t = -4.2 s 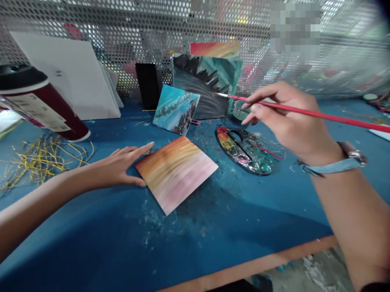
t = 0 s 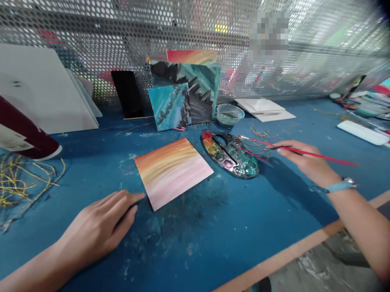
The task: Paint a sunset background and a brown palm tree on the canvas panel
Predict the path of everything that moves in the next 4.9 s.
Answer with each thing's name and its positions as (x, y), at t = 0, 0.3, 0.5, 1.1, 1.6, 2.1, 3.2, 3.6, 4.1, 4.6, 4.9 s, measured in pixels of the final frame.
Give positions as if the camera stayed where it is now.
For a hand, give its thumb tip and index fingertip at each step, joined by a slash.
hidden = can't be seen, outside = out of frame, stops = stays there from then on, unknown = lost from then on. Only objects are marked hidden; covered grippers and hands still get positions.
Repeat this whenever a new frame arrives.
long red paintbrush: hidden (278, 167) (262, 150) stops
short thin red paintbrush: (254, 155) (254, 155) (254, 155) (254, 156) (255, 135) (236, 115) (234, 150) (234, 145) (233, 143) (233, 147) (230, 143)
left hand: (130, 211)/(149, 195) (127, 202)/(143, 187) (128, 203)/(140, 191) (129, 202)/(142, 194) (131, 201)/(140, 198) (130, 201)/(141, 198) (124, 207)/(139, 202) stops

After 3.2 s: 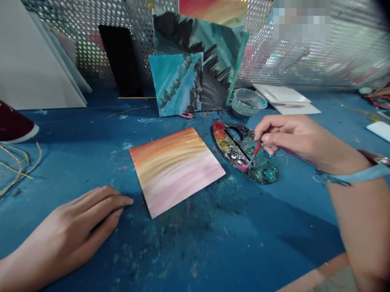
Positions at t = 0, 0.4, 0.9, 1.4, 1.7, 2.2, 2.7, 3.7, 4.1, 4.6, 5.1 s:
short thin red paintbrush: (258, 148) (257, 141) (256, 140) (257, 145) (253, 139) (252, 141) (259, 144) (263, 97) (303, 81) (269, 151) (273, 149)
right hand: (258, 137)/(256, 142) (256, 131)/(256, 135) (253, 126)/(252, 143) (253, 129)/(256, 146) (252, 127)/(252, 143) (249, 129)/(252, 145) (254, 134)/(258, 141) (266, 90)/(266, 94) (314, 75)/(311, 74) (276, 141)/(272, 146) (277, 141)/(270, 149)

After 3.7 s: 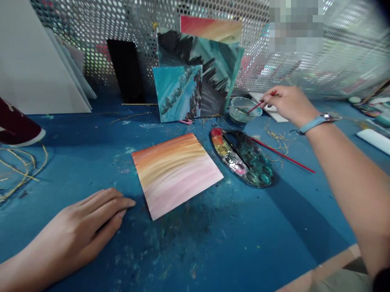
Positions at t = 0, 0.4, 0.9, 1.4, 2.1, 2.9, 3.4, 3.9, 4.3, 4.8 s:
short thin red paintbrush: (259, 105) (294, 92) (264, 155) (267, 154) (269, 163) (270, 161) (265, 165) (262, 169) (262, 168) (268, 160)
right hand: (262, 99)/(261, 103) (304, 87)/(301, 87) (270, 146)/(267, 151) (271, 147)/(265, 154) (273, 158)/(269, 167) (275, 155)/(270, 164) (271, 160)/(268, 168) (267, 162)/(266, 171) (268, 161)/(266, 170) (272, 153)/(268, 163)

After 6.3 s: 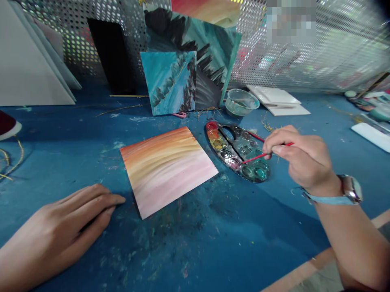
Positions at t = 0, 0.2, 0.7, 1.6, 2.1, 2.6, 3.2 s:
short thin red paintbrush: (265, 154) (259, 157) (267, 156) (265, 87) (264, 151) (258, 149) (263, 148)
left hand: (105, 211)/(122, 201) (106, 209)/(124, 201) (107, 209)/(124, 200) (110, 205)/(125, 201) (109, 207)/(125, 200) stops
right hand: (268, 147)/(264, 158) (266, 147)/(263, 159) (271, 150)/(268, 161) (279, 69)/(275, 75) (267, 144)/(263, 151) (247, 152)/(248, 160) (249, 150)/(249, 159)

